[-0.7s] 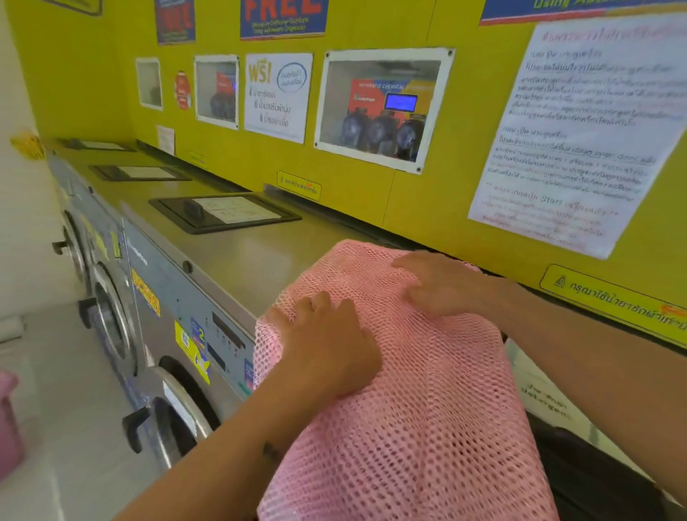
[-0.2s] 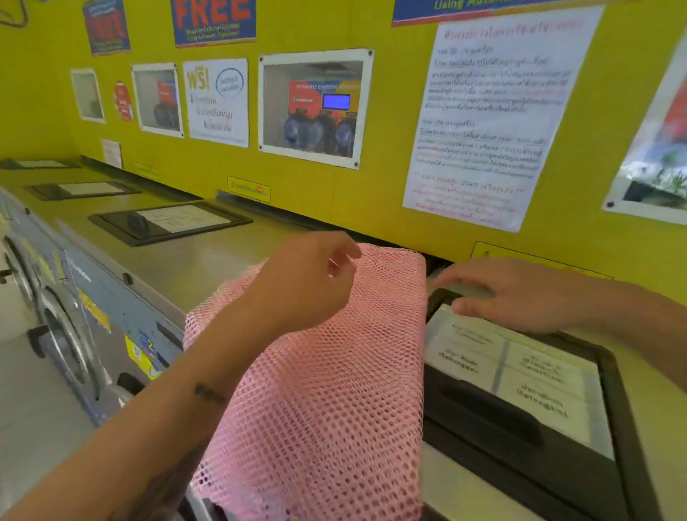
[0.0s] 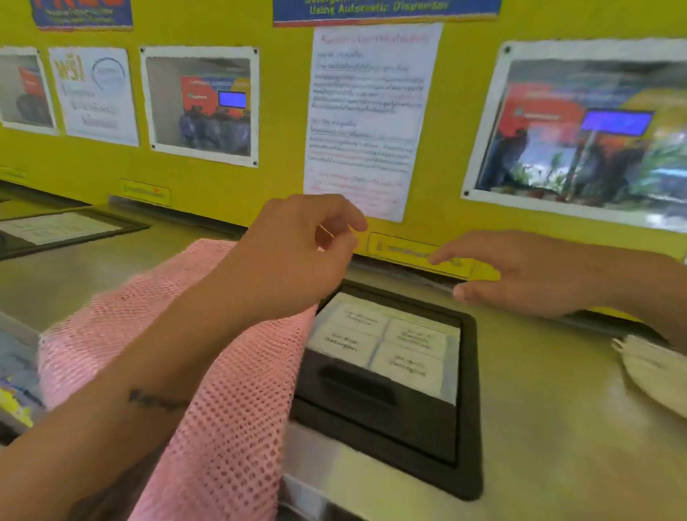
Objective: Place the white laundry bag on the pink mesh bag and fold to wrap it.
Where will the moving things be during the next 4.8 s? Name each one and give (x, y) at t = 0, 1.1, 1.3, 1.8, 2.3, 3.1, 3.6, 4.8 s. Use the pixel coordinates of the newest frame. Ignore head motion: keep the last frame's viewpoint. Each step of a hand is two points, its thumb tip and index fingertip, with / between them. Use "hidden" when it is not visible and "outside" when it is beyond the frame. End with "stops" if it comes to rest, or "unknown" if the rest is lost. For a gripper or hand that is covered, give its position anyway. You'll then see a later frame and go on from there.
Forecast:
pink mesh bag: (209, 397) (209, 397) (209, 397) (209, 397) (209, 397) (209, 397) (209, 397) (163, 496)
white laundry bag with shirt print: (660, 374) outside outside (630, 475) (615, 482) (219, 338) (195, 367) (156, 373)
left hand: (350, 234)/(369, 229) (645, 379)/(649, 362) (603, 356)/(601, 345) (516, 335)/(529, 343) (552, 390)/(561, 360) (122, 246)/(147, 232) (98, 306)/(131, 299) (210, 518)/(125, 409)
right hand: (449, 289)/(425, 259) outside outside outside/(679, 361) (672, 392)/(618, 341) (284, 237)/(266, 195) (229, 335)/(233, 302) (188, 471)/(117, 391)

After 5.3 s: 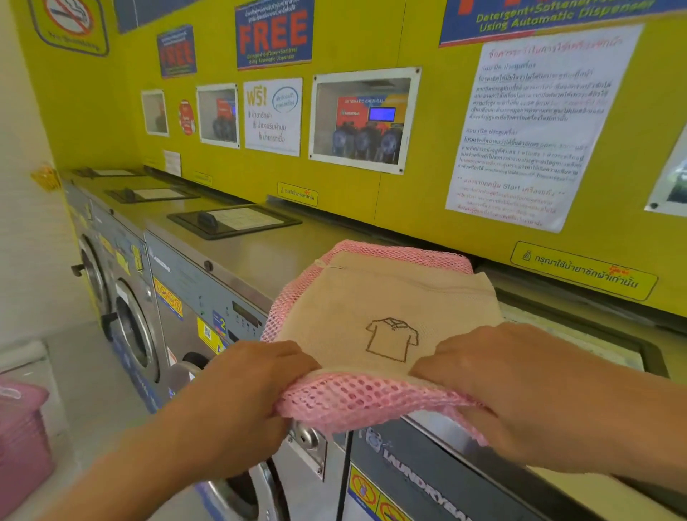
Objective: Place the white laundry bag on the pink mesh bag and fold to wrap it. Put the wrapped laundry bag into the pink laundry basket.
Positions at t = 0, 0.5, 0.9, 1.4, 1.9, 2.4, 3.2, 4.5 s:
pink mesh bag: (370, 395) (358, 309) (385, 295) (389, 300) (362, 309) (355, 316) outside outside
white laundry bag with shirt print: (389, 322) (433, 328) (460, 332) (486, 336) (432, 351) (417, 363) outside outside
left hand: (294, 398)/(319, 386) (311, 269)/(306, 271) (364, 249)/(351, 228) (368, 296)/(361, 272) (300, 261)/(313, 261) (306, 294)/(274, 275) (132, 464)/(109, 378) outside

